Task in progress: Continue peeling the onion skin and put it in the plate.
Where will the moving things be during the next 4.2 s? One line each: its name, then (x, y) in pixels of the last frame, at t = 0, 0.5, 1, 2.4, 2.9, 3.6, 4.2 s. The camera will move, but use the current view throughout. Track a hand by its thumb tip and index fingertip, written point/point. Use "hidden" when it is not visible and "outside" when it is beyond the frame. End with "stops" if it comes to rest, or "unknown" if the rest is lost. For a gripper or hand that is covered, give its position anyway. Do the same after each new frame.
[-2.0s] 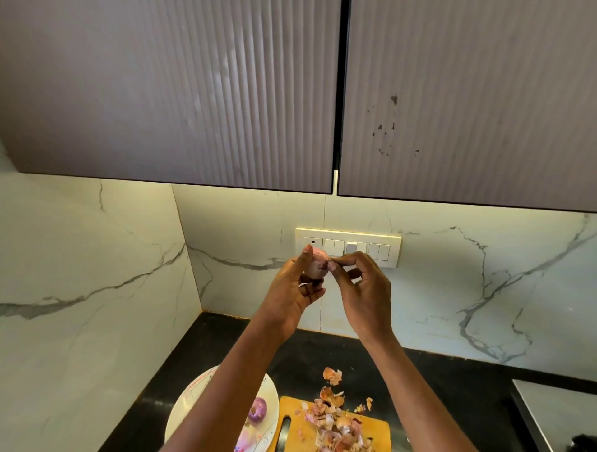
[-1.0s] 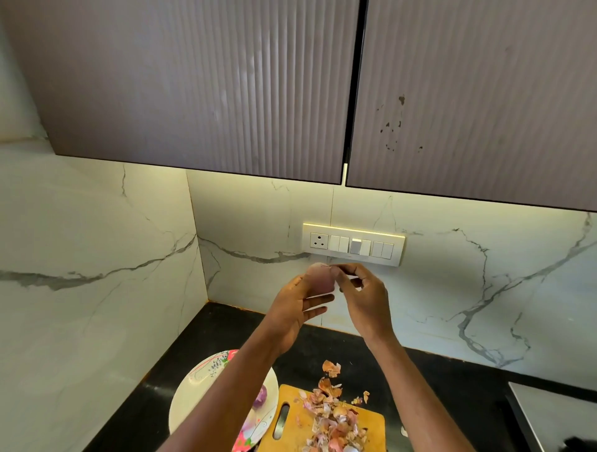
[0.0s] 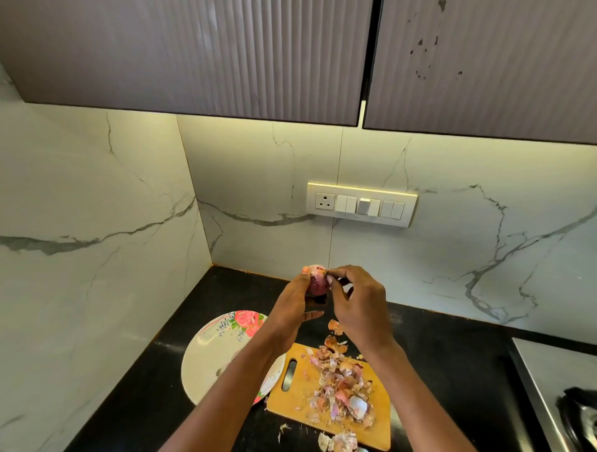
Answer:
small red onion: (317, 281) (311, 292) (315, 285) (314, 295) (312, 301) (310, 303) (307, 303)
left hand: (306, 272)/(323, 278) (299, 284)/(319, 291) (307, 282)/(317, 278) (308, 294)/(317, 282) (305, 296)/(311, 291) (305, 302)/(305, 292) (298, 300)/(300, 295)
right hand: (328, 283)/(330, 273) (318, 295)/(322, 280) (324, 295)/(326, 282) (325, 296)/(333, 281) (327, 293)/(333, 284) (323, 300)/(326, 293) (333, 305)/(334, 297)

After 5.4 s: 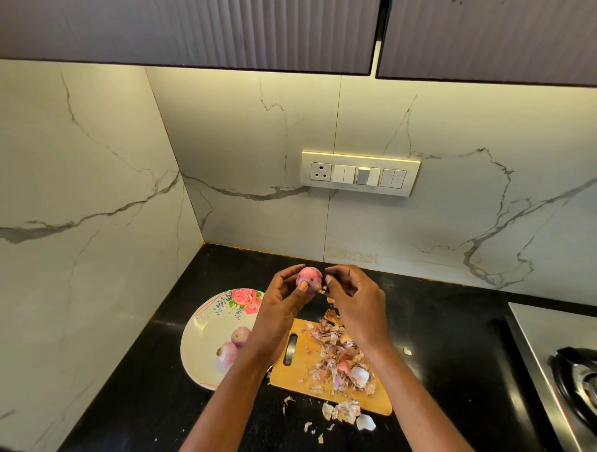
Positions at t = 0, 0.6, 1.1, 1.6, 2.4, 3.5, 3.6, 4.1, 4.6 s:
right hand: (328, 278)/(328, 270) (323, 291)/(326, 282) (321, 290)/(327, 278) (321, 290)/(331, 274) (316, 290)/(324, 281) (322, 289)/(322, 282) (323, 288)/(324, 283) (323, 291)/(323, 283) (319, 292)/(323, 282)

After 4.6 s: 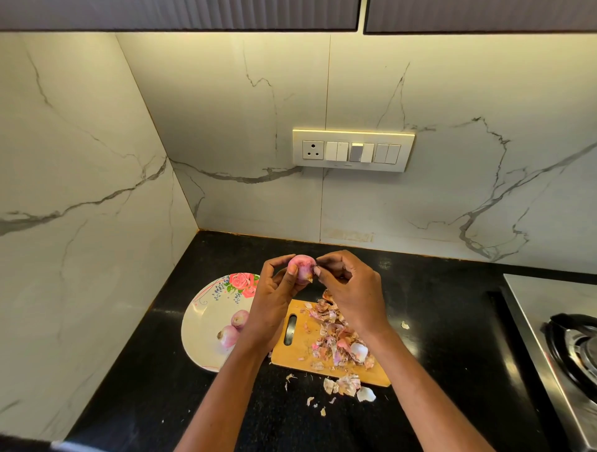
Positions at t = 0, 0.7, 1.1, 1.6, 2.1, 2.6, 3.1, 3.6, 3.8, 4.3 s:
small red onion: (301, 268) (300, 269) (302, 275) (302, 276) (299, 281) (301, 286) (298, 275) stops
left hand: (294, 267)/(294, 256) (290, 266)/(293, 257) (292, 271)/(296, 265) (291, 273)/(297, 267) (290, 271)/(299, 271) (293, 274)/(304, 275) (292, 271)/(293, 266) stops
right hand: (315, 270)/(318, 260) (312, 278)/(314, 256) (314, 286)/(318, 262) (315, 281)/(319, 266) (312, 284)/(306, 268) (317, 285)/(317, 274) (310, 278)/(310, 266) (319, 275)/(317, 268) (320, 272)/(318, 265) (315, 275)/(316, 269)

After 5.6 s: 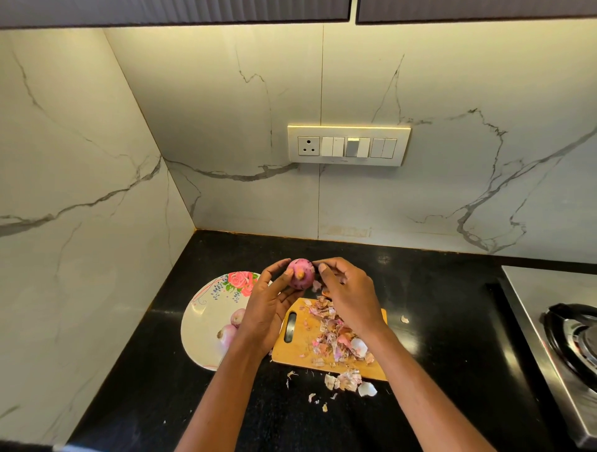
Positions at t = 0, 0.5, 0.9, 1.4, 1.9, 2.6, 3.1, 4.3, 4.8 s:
right hand: (324, 266)/(316, 265) (316, 271)/(314, 263) (325, 275)/(325, 268) (310, 276)/(312, 263) (317, 274)/(316, 260) (315, 275)/(315, 260) (314, 275)/(316, 261) (329, 268)/(337, 265) (311, 275)/(314, 262)

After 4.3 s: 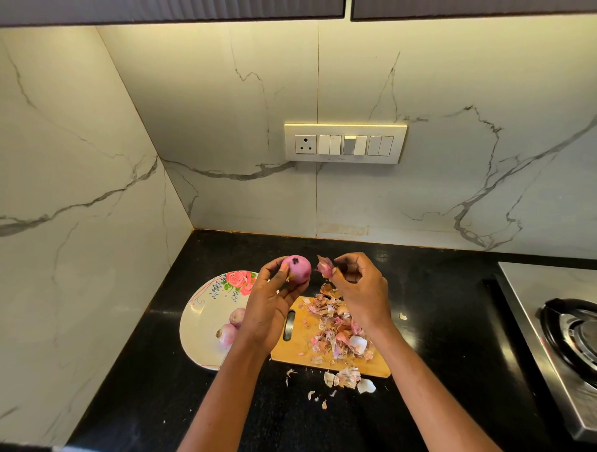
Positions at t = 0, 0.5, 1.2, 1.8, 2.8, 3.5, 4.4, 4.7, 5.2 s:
left hand: (286, 269)/(289, 259) (292, 265)/(292, 259) (288, 269)/(293, 257) (290, 265)/(296, 261) (287, 263)/(296, 261) (285, 262)/(298, 264) (273, 260)/(285, 263) (281, 261)/(296, 262) (297, 269)/(306, 262)
right hand: (327, 265)/(335, 262) (309, 272)/(311, 260) (326, 265)/(323, 258) (296, 289)/(304, 258) (315, 272)/(315, 254) (307, 278)/(310, 250) (318, 284)/(314, 279) (308, 279)/(310, 261) (320, 268)/(318, 261)

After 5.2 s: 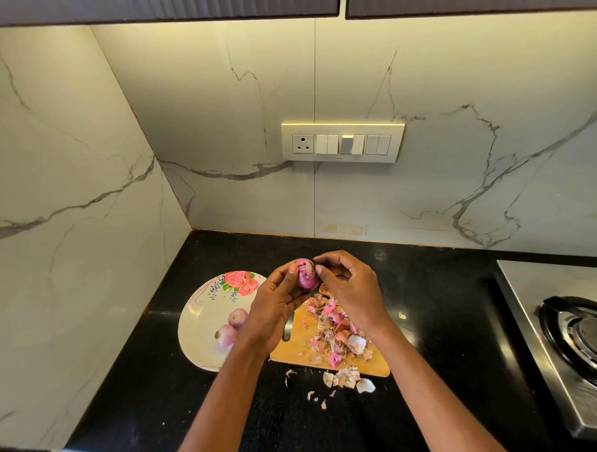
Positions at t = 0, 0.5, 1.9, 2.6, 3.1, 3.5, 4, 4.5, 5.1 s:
left hand: (294, 269)/(304, 262) (300, 272)/(302, 261) (297, 272)/(300, 258) (297, 273)/(301, 259) (303, 280)/(303, 259) (299, 280)/(298, 258) (299, 279)/(300, 260) (287, 273)/(296, 259) (283, 266)/(299, 256)
right hand: (317, 268)/(315, 261) (319, 268)/(319, 255) (318, 274)/(316, 266) (320, 269)/(319, 261) (309, 274)/(309, 258) (327, 265)/(323, 262) (319, 272)/(316, 269) (330, 267)/(327, 263) (305, 283)/(310, 265)

